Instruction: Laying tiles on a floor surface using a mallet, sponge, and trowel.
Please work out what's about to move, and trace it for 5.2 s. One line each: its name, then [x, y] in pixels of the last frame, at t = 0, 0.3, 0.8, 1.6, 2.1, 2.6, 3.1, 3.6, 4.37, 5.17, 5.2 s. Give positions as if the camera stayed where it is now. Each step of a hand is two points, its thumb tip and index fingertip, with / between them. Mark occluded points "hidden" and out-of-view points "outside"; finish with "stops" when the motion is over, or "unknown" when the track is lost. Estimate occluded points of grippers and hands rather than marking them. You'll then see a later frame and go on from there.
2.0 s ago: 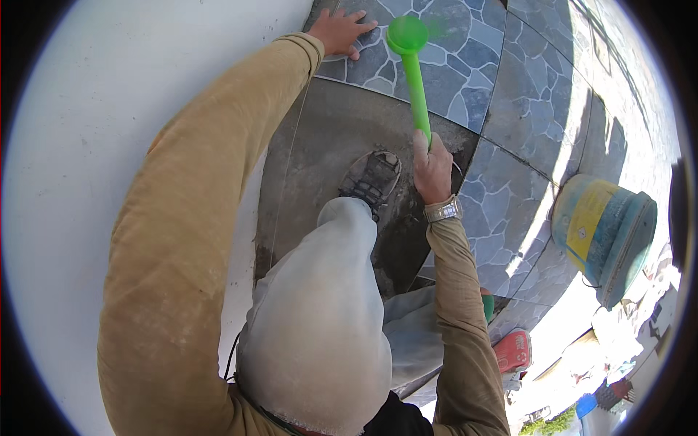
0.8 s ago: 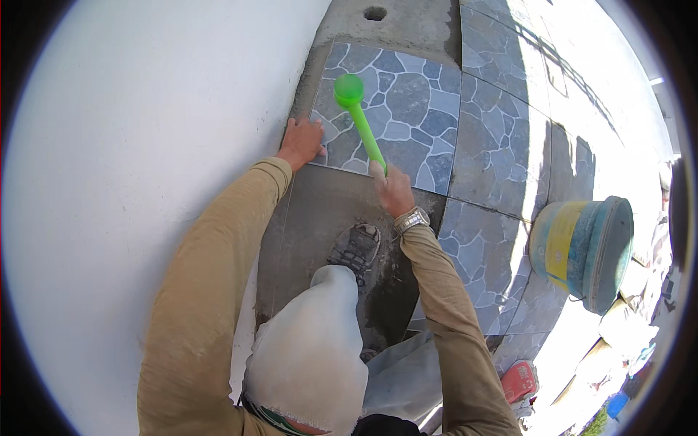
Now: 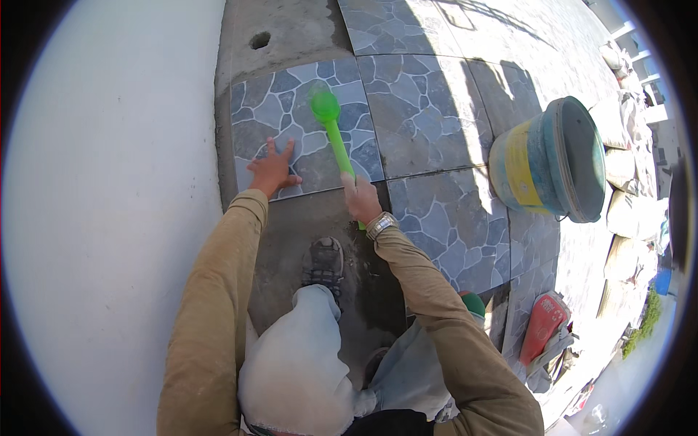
green rubber mallet: [332, 129] [334, 88] [358, 121] [440, 164] [471, 213] [470, 221] [470, 219] [471, 212] [331, 76] [343, 65] [344, 61]
left hand: [299, 183]/[290, 141] [299, 182]/[291, 139] [306, 178]/[289, 141] [303, 176]/[286, 142] [371, 167]/[379, 142] [351, 63]/[343, 47] [371, 111]/[367, 91] [379, 200]/[390, 185] [332, 157]/[316, 124] stops
right hand: [344, 171]/[347, 180] [346, 124]/[347, 136] [367, 173]/[366, 181] [454, 215]/[462, 216] [473, 247]/[483, 246] [472, 252]/[481, 250] [473, 248]/[482, 246] [473, 246]/[483, 245] [339, 106]/[350, 117] [350, 103]/[360, 110] [347, 106]/[358, 111]

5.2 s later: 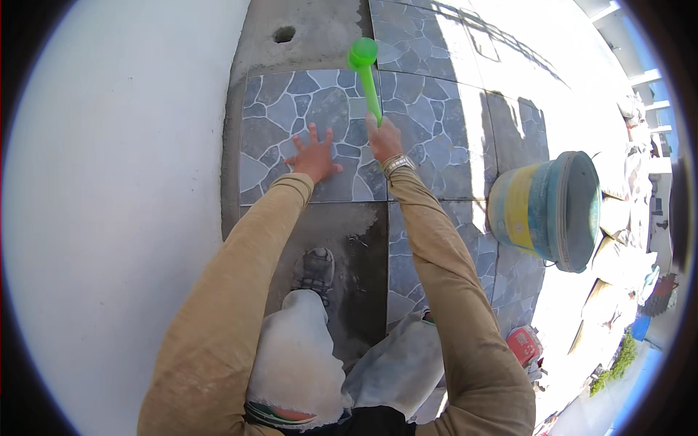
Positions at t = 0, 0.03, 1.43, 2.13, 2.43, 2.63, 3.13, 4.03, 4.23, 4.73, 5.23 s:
green rubber mallet: [366, 78] [368, 76] [460, 234] [462, 232] [462, 233] [462, 233] [456, 234] stops
grey stone-pattern tile: [311, 129] [311, 129] [311, 129] [311, 129] [311, 130] [311, 131] [298, 117] [496, 83] [515, 94] [537, 111] [541, 93]
left hand: [340, 169]/[329, 132] [340, 169]/[328, 132] [327, 206]/[320, 198] [327, 204]/[322, 204] [324, 195]/[325, 195] [320, 181]/[325, 181] [281, 179]/[278, 162] [560, 91]/[561, 78] [567, 103]/[568, 96] [580, 132]/[583, 123] [593, 170]/[603, 163]
right hand: [366, 119]/[375, 127] [363, 122]/[372, 127] [451, 254]/[460, 260] [456, 255]/[467, 254] [457, 255]/[468, 253] [457, 255]/[468, 253] [452, 256]/[463, 255] [445, 254]/[457, 252] stops

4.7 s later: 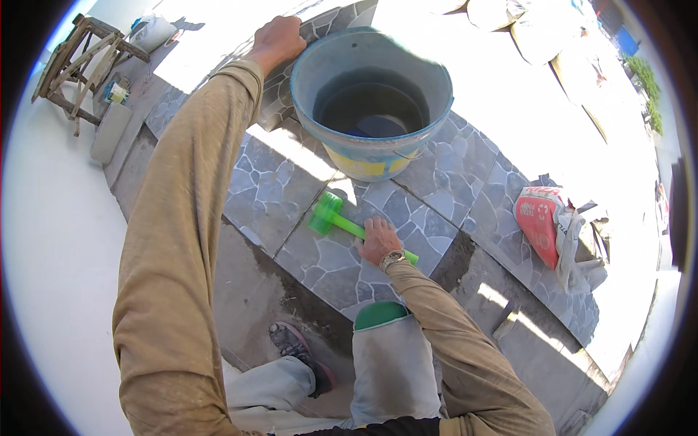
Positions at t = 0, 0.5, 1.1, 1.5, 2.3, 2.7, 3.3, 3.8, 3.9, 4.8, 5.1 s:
green rubber mallet: [344, 222] [343, 223] [462, 179] [461, 177] [460, 182] [461, 181] [462, 177] [474, 171] [475, 169] [485, 172] [487, 173]
grey stone-pattern tile: [292, 63] [260, 66] [271, 105] stops
blue sponge: hidden hidden hidden hidden hidden hidden [367, 69] [219, 250] [234, 268] [199, 197] [199, 201]
left hand: [295, 38]/[296, 26] [329, 39]/[332, 19] [360, 104]/[358, 106] [366, 131]/[360, 110] [358, 147]/[353, 138] [377, 130]/[367, 130] [382, 51]/[384, 67] [198, 230]/[225, 226] [221, 247]/[239, 249] [198, 185]/[198, 191] [199, 194]/[199, 195]
right hand: [360, 240]/[368, 227] [358, 239]/[367, 226] [472, 207]/[478, 199] [469, 194]/[476, 189] [470, 194]/[478, 191] [470, 194]/[479, 190] [473, 192]/[480, 188] [478, 187]/[488, 185] [479, 185]/[490, 184] [485, 188]/[498, 188] [484, 187]/[498, 188]

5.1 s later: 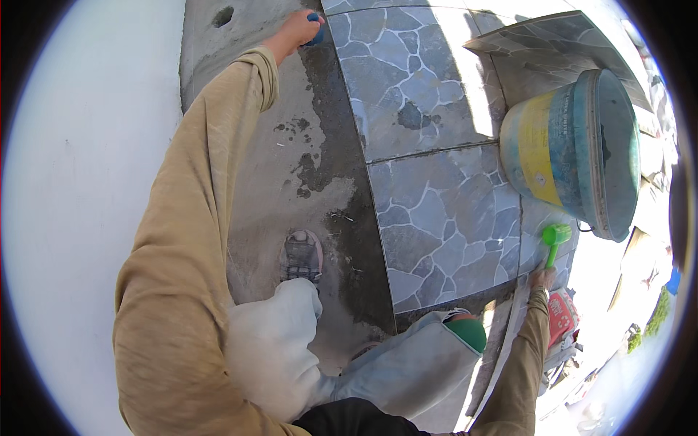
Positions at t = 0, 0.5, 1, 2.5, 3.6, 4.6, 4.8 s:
green rubber mallet: [553, 250] [554, 244] [545, 236] [541, 236] [555, 243] stops
blue sponge: [314, 28] [288, 158] [351, 135] [640, 145] [263, 181] [180, 121] [193, 81]
left hand: [324, 21]/[320, 23] [295, 145]/[283, 154] [361, 123]/[367, 92] [653, 137]/[641, 153] [269, 172]/[266, 170] [181, 118]/[175, 121] [183, 61]/[189, 68]
right hand: [545, 258]/[548, 267] [545, 256]/[546, 266] [534, 260]/[542, 260] [522, 256]/[544, 259] [536, 255]/[546, 256] stops

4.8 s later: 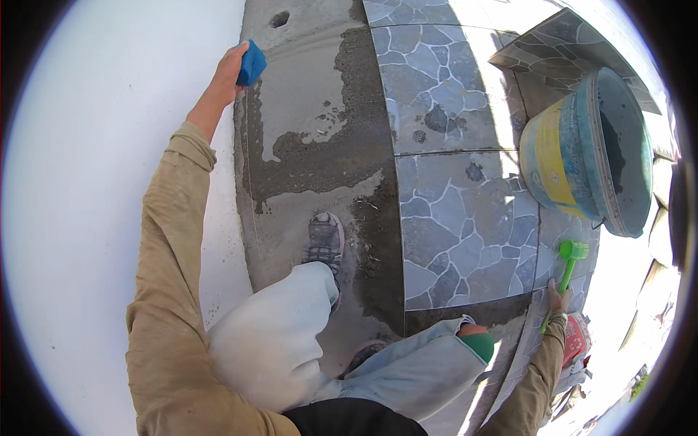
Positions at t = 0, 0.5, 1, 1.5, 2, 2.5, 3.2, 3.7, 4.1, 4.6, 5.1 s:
blue sponge: [251, 63] [620, 178] [614, 140] [594, 76] [334, 135] [338, 39] [250, 48] [532, 56] [577, 138] [600, 157] [492, 73]
left hand: [246, 44]/[248, 53] [622, 189]/[623, 166] [560, 141]/[554, 133] [596, 33]/[614, 85] [353, 133]/[347, 133] [346, 29]/[347, 29] [256, 41]/[252, 51] [521, 69]/[537, 21] [587, 153]/[586, 145] [608, 158]/[602, 157] [482, 25]/[523, 68]
right hand: [551, 280]/[567, 281] [536, 280]/[562, 284] [533, 273]/[559, 279] [542, 279]/[567, 282] [548, 283]/[568, 283] [549, 288]/[567, 285] [550, 288]/[566, 286] [538, 283]/[564, 290] [538, 276]/[562, 286] [539, 275]/[563, 284] [544, 279]/[568, 282]

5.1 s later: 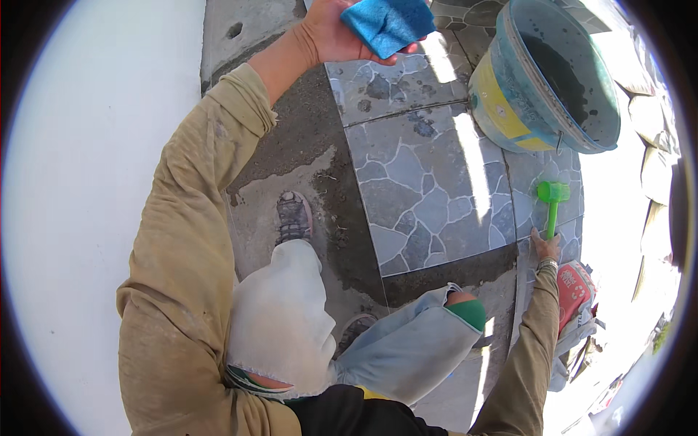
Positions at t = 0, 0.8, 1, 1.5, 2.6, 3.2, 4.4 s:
green rubber mallet: [552, 210] [554, 216] [556, 217] [558, 224] [550, 213] [550, 213] [558, 216]
blue sponge: [387, 22] [250, 62] [260, 58] [280, 34] [543, 83] [533, 83] [256, 91]
left hand: outside/[420, 10] [256, 52]/[257, 54] [264, 48]/[267, 48] [282, 26]/[283, 38] [548, 87]/[547, 77] [541, 84]/[539, 82] [260, 81]/[259, 93]
right hand: [531, 231]/[559, 232] [539, 237]/[559, 234] [541, 239]/[560, 236] [543, 244]/[558, 240] [522, 231]/[555, 236] [522, 228]/[553, 235] [539, 235]/[562, 235]

